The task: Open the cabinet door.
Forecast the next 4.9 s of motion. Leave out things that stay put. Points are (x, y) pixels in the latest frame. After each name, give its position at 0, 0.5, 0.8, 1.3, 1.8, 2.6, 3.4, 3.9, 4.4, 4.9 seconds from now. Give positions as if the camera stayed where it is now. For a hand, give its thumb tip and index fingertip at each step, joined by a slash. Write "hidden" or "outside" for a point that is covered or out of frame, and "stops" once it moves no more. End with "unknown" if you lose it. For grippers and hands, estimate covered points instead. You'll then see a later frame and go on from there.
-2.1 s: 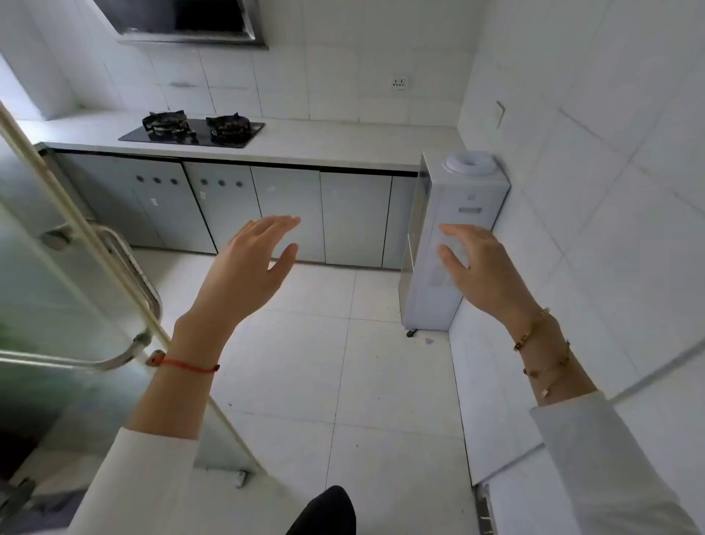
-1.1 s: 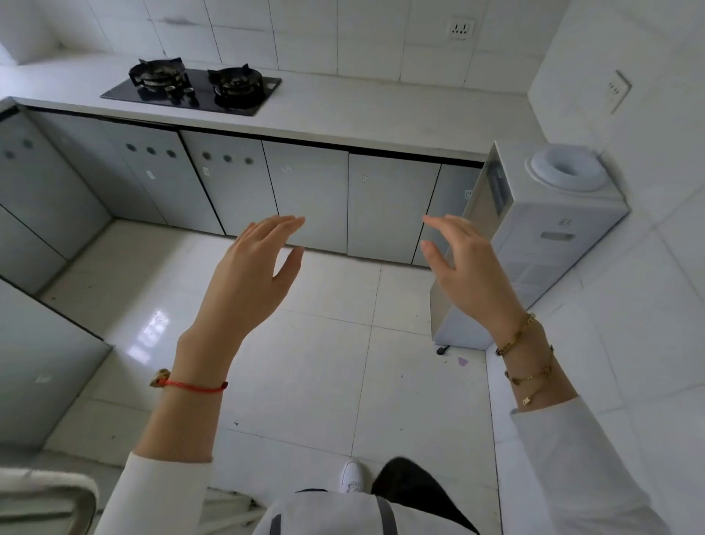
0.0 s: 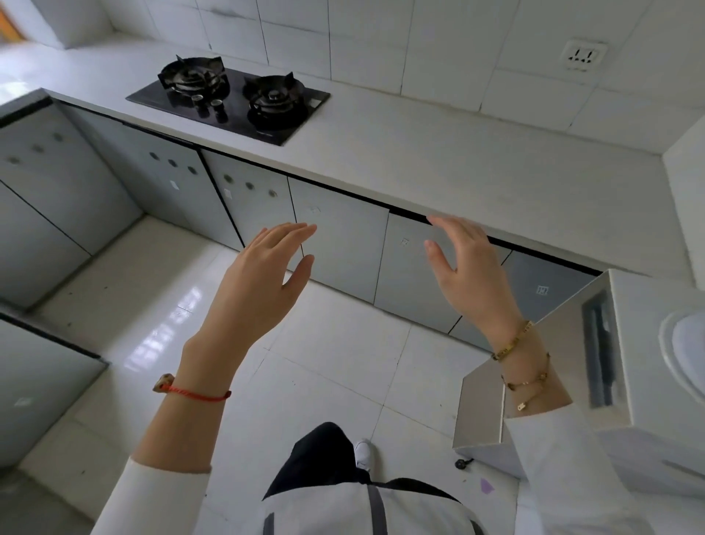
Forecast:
left hand: (310, 257)/(313, 228) (317, 183)/(318, 162) (314, 143)/(316, 127) (320, 129)/(322, 115) (336, 138)/(335, 125) (341, 221)/(343, 211) (358, 235)/(361, 223) (364, 209)/(366, 204) (371, 206)/(374, 201) (364, 216)/(367, 212)
right hand: (430, 241)/(431, 217) (407, 175)/(407, 160) (391, 139)/(393, 126) (389, 130)/(389, 121) (402, 136)/(400, 128) (394, 216)/(394, 206) (385, 236)/(387, 226) (387, 231)/(389, 218) (388, 227)/(392, 214) (380, 228)/(383, 213)

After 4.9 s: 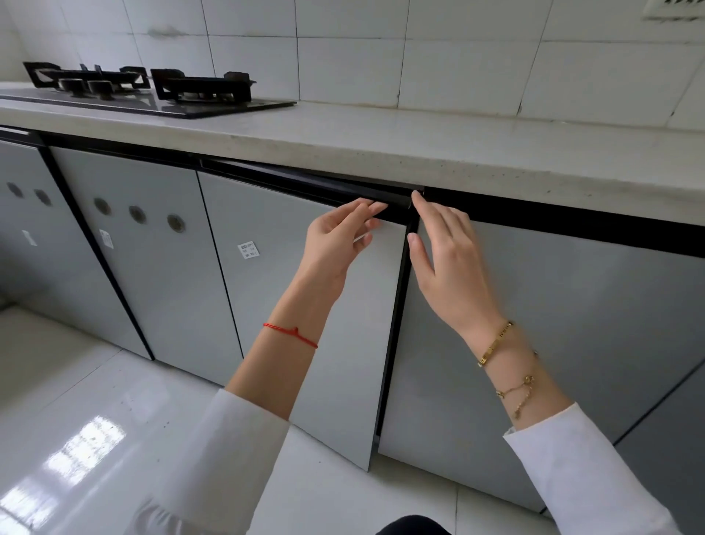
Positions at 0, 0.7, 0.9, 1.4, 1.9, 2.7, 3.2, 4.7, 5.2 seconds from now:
grey cabinet door with black trim: (308, 314) (268, 340) (262, 338) (223, 359) (171, 371) (127, 341) (125, 340) (117, 319) (117, 319)
left hand: (367, 207)/(375, 204) (353, 311)/(303, 254) (315, 329)/(266, 273) (202, 365)/(159, 323) (39, 381)/outside outside outside (321, 269)/(312, 220) (411, 245)/(400, 208)
right hand: (416, 232)/(420, 194) (349, 279)/(344, 231) (309, 296)/(301, 247) (195, 308)/(165, 263) (7, 316)/outside outside outside (364, 243)/(376, 195) (423, 218)/(439, 171)

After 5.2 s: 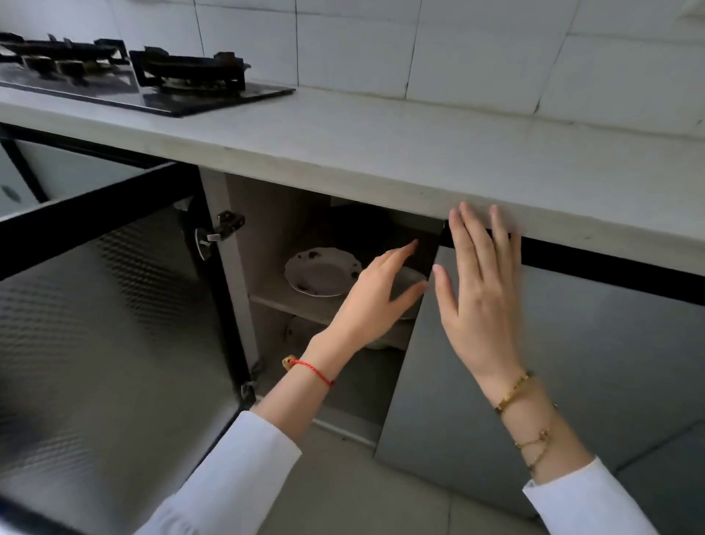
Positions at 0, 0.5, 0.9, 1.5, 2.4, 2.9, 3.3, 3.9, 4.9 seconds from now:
grey cabinet door with black trim: (540, 375) (546, 390) (532, 430) (523, 510) outside outside outside outside (574, 512)
left hand: (426, 282)/(414, 237) (429, 290)/(434, 257) (432, 343)/(433, 316) (496, 489)/(501, 448) outside unknown
right hand: (443, 260)/(464, 209) (444, 277)/(465, 228) (456, 321)/(475, 269) (519, 463)/(579, 408) unknown

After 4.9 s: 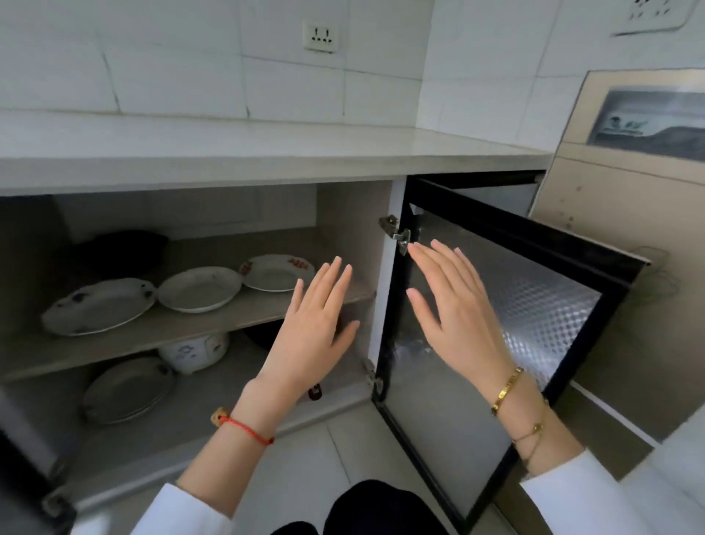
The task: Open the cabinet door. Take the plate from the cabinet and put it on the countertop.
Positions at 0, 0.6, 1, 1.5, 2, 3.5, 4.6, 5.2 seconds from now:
white scalloped plate with blue flowers: (99, 306) (99, 306) (99, 306) (99, 306) (97, 297) (102, 322) (107, 418) (106, 401)
left hand: (355, 318)/(346, 264) (141, 350)/(112, 297) (71, 361)/(30, 319) (49, 335)/(20, 314) (52, 324)/(51, 328) (55, 362)/(35, 342) (58, 498)/(21, 471) (62, 481)/(20, 453)
right hand: (414, 286)/(417, 246) (237, 304)/(234, 266) (183, 303)/(179, 273) (139, 290)/(141, 283) (132, 295)/(152, 305) (146, 343)/(157, 330) (174, 432)/(183, 403) (174, 415)/(182, 386)

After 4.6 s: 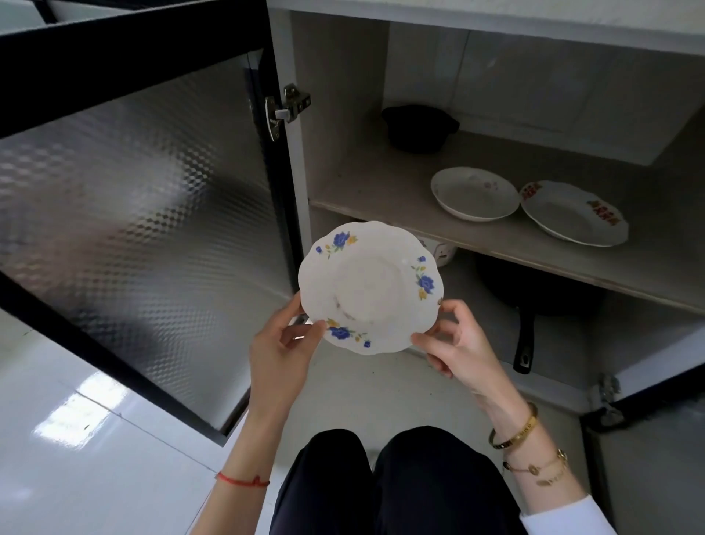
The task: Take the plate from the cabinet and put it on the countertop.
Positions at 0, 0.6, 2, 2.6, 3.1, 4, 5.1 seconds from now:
white scalloped plate with blue flowers: (370, 287) (376, 274) hidden outside outside outside outside
right hand: (410, 335)/(427, 313) (417, 320)/(433, 297) unknown

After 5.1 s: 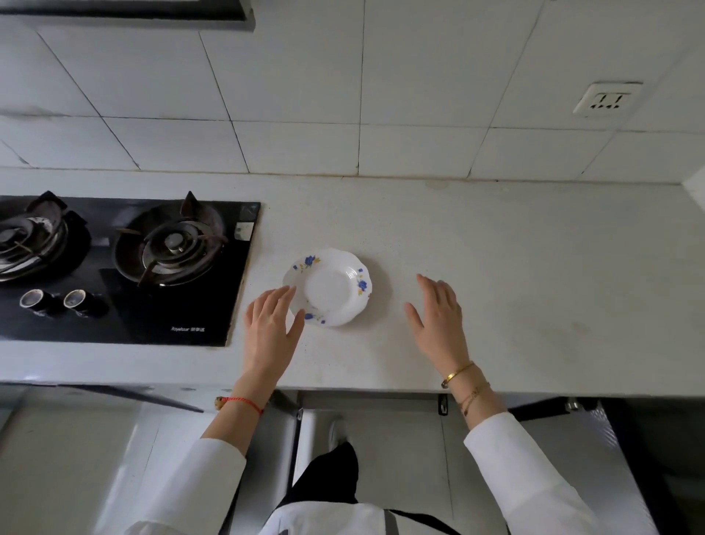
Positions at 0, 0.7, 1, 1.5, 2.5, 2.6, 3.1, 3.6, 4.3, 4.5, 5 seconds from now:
white round plate with pink flowers: hidden hidden (394, 367) (394, 367) (394, 367) (394, 367) (394, 367) (391, 353) (390, 378) (391, 391) (391, 416)
left hand: (300, 315)/(290, 292) (358, 479)/(348, 443) (360, 501)/(350, 464) (361, 457)/(356, 432) (353, 389)/(352, 376) (355, 387)/(353, 375) (360, 362)/(358, 350) (367, 343)/(360, 344) (364, 371)/(364, 367) (365, 384)/(363, 376) (363, 411)/(360, 400)
right hand: (409, 304)/(422, 278) (505, 465)/(510, 422) (501, 488)/(504, 447) (467, 452)/(469, 425) (414, 388)/(420, 375) (415, 385)/(419, 372) (414, 362)/(417, 363) (410, 352)/(413, 357) (411, 376)/(410, 379) (413, 387)/(411, 385) (413, 408)/(412, 403)

